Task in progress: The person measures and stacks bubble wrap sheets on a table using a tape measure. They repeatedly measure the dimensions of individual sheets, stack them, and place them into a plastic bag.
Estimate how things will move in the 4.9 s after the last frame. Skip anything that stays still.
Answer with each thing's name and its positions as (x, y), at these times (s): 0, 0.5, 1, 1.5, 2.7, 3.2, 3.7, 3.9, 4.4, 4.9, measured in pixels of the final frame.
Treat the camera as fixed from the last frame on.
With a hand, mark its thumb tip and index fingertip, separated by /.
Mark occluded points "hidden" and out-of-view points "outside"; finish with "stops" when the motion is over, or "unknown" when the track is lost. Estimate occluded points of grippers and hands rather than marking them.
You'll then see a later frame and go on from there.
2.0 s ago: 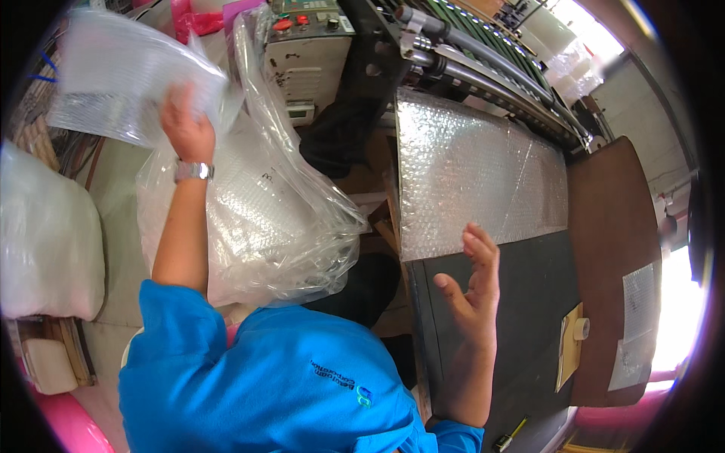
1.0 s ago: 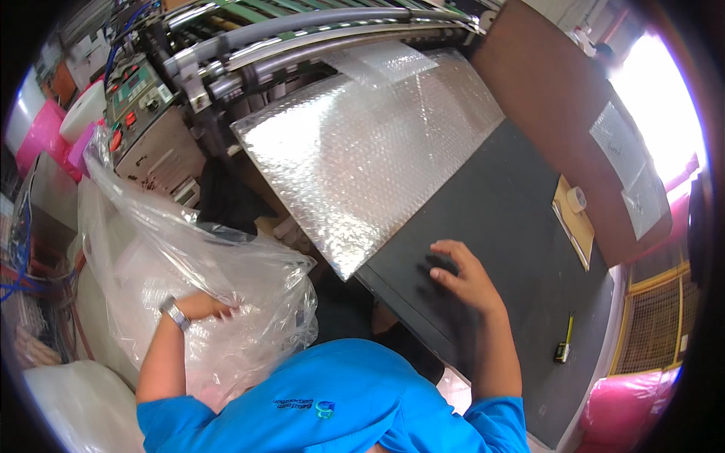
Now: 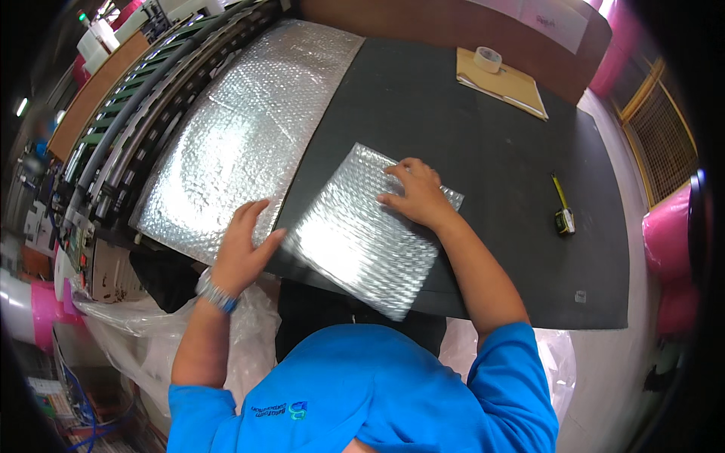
square bubble wrap sheet: (372, 230) (375, 204) (376, 212) (380, 217) (373, 185) (298, 149) (328, 182) (349, 232) (371, 240) (376, 241)
yellow and black tape measure: (564, 222) (564, 222) (564, 222) (564, 222) (564, 222) (564, 222) (564, 222) (564, 222) (552, 208) (479, 218)
left hand: (277, 233)/(260, 202) (326, 212)/(307, 196) (310, 235)/(291, 220) (314, 228)/(288, 203) (286, 205)/(280, 193) (234, 190)/(243, 182) (262, 203)/(260, 194) (295, 220)/(271, 198) (343, 263)/(337, 230) (345, 262)/(340, 228)
right hand: (380, 204)/(389, 176) (426, 167)/(438, 143) (436, 164)/(426, 155) (435, 175)/(426, 169) (444, 176)/(425, 168) (412, 180)/(403, 148) (465, 173)/(485, 137) (543, 218)/(574, 200) (543, 209)/(551, 200) (475, 223)/(469, 213)

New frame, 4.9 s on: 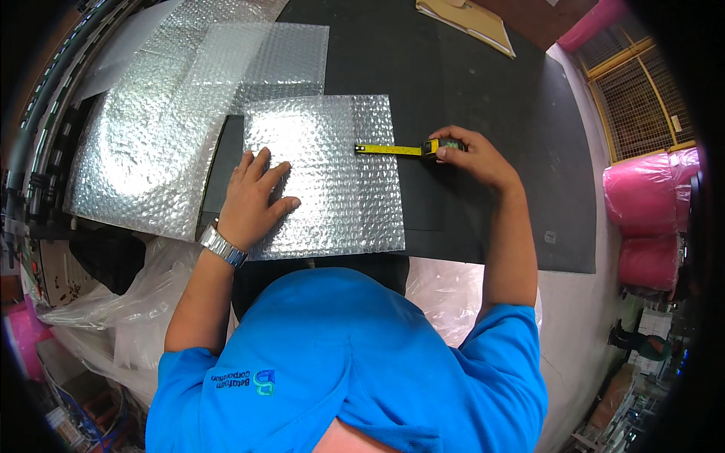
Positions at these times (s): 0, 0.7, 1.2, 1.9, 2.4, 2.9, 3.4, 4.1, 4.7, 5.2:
square bubble wrap sheet: (324, 176) (324, 176) (324, 176) (400, 192) (463, 204) (469, 139) (451, 140) (472, 105) (474, 121) (431, 114)
square bubble wrap sheet: (261, 68) (261, 68) (261, 68) (280, 64) (353, 94) (346, 106) (429, 121) (464, 93) (467, 112) hidden
square bubble wrap sheet: hidden (222, 67) (222, 67) (260, 70) (334, 138) (333, 127) (425, 105) (458, 91) (461, 108) hidden
square bubble wrap sheet: hidden hidden hidden hidden hidden hidden (223, 65) (257, 97) (315, 135) (268, 77)
yellow and black tape measure: (444, 147) (445, 149) (502, 135) (522, 156) stops
right hand: (439, 153)/(432, 142) (439, 157)/(432, 143) (489, 138)/(495, 123) (448, 221)/(482, 184) (497, 252)/(516, 235) (503, 207)/(510, 187) (493, 144)/(484, 113) (497, 161)/(491, 142) (496, 171)/(488, 157) (448, 157)/(446, 146)

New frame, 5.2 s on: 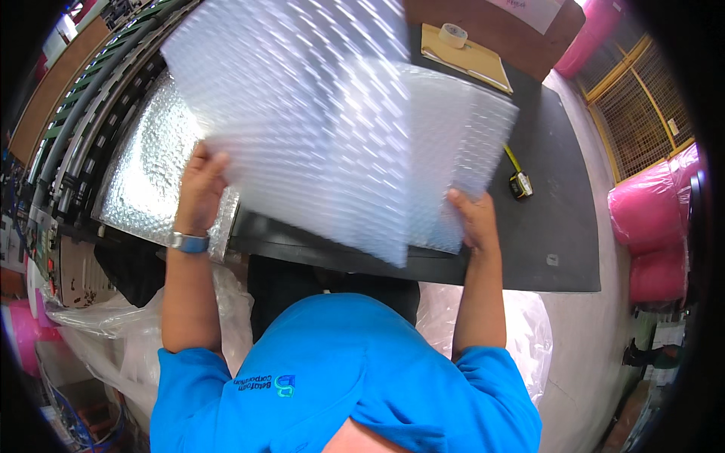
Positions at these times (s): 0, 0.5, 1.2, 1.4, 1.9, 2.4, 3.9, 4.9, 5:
square bubble wrap sheet: (436, 153) (365, 131) (368, 138) (366, 140) (370, 149) (331, 137) (335, 127) stops
square bubble wrap sheet: (300, 119) (367, 61) (361, 83) (359, 85) (362, 118) hidden hidden hidden hidden
left hand: (224, 156)/(226, 138) (296, 161)/(254, 121) (309, 179)/(285, 157) (307, 181)/(284, 158) (300, 188)/(290, 172) (277, 153)/(288, 151) (282, 145)/(300, 143) stops
right hand: (453, 191)/(452, 182) (428, 166)/(428, 135) (409, 141)/(409, 125) (407, 142)/(407, 125) (408, 147)/(406, 127) (416, 143)/(414, 122) (415, 155)/(414, 163) (399, 175)/(395, 180) (399, 176)/(395, 180)

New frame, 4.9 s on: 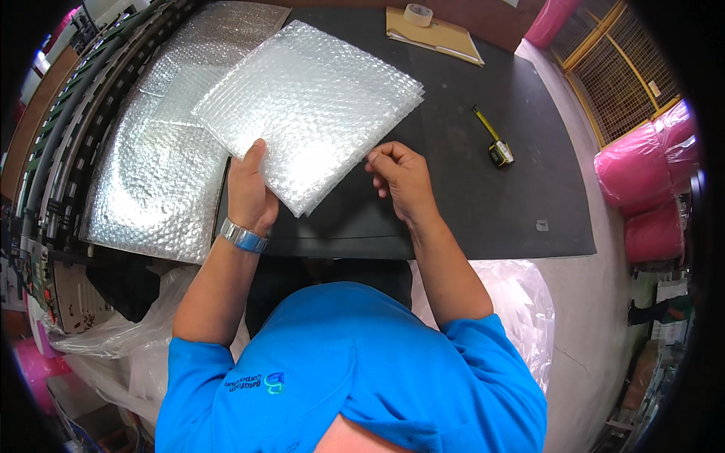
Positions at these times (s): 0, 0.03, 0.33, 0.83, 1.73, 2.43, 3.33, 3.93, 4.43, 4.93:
square bubble wrap sheet: (306, 116) (306, 116) (307, 117) (309, 117) (515, 323) (489, 405) stops
large clear plastic bag: (504, 308) (504, 308) (504, 308) (504, 308) (504, 308) (496, 322) (485, 322) (504, 324) (507, 333) (511, 334)
left hand: (257, 140)/(272, 134) (257, 140)/(272, 133) (257, 143)/(270, 137) (261, 143)/(273, 134) (295, 160)/(289, 132) (285, 155)/(278, 130) (307, 164)/(301, 139) (307, 181)/(304, 154) (315, 182)/(312, 153) (306, 182)/(304, 155)
right hand: (372, 155)/(369, 160) (372, 156)/(369, 160) (383, 151)/(380, 154) (374, 157)/(373, 160) (524, 365)/(523, 357) (502, 431)/(517, 436) (435, 369)/(441, 369) (449, 352)/(449, 353) (447, 345)/(449, 347) (492, 307)/(483, 317)

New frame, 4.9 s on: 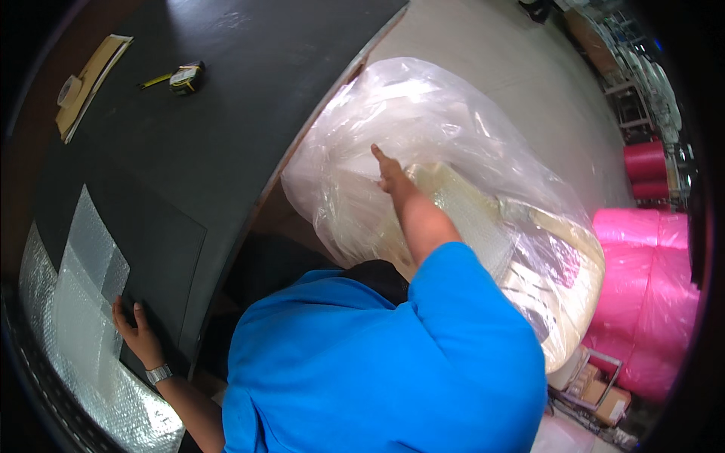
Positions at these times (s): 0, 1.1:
large clear plastic bag: (402, 153) (425, 114)
right hand: (371, 147)/(382, 157) outside

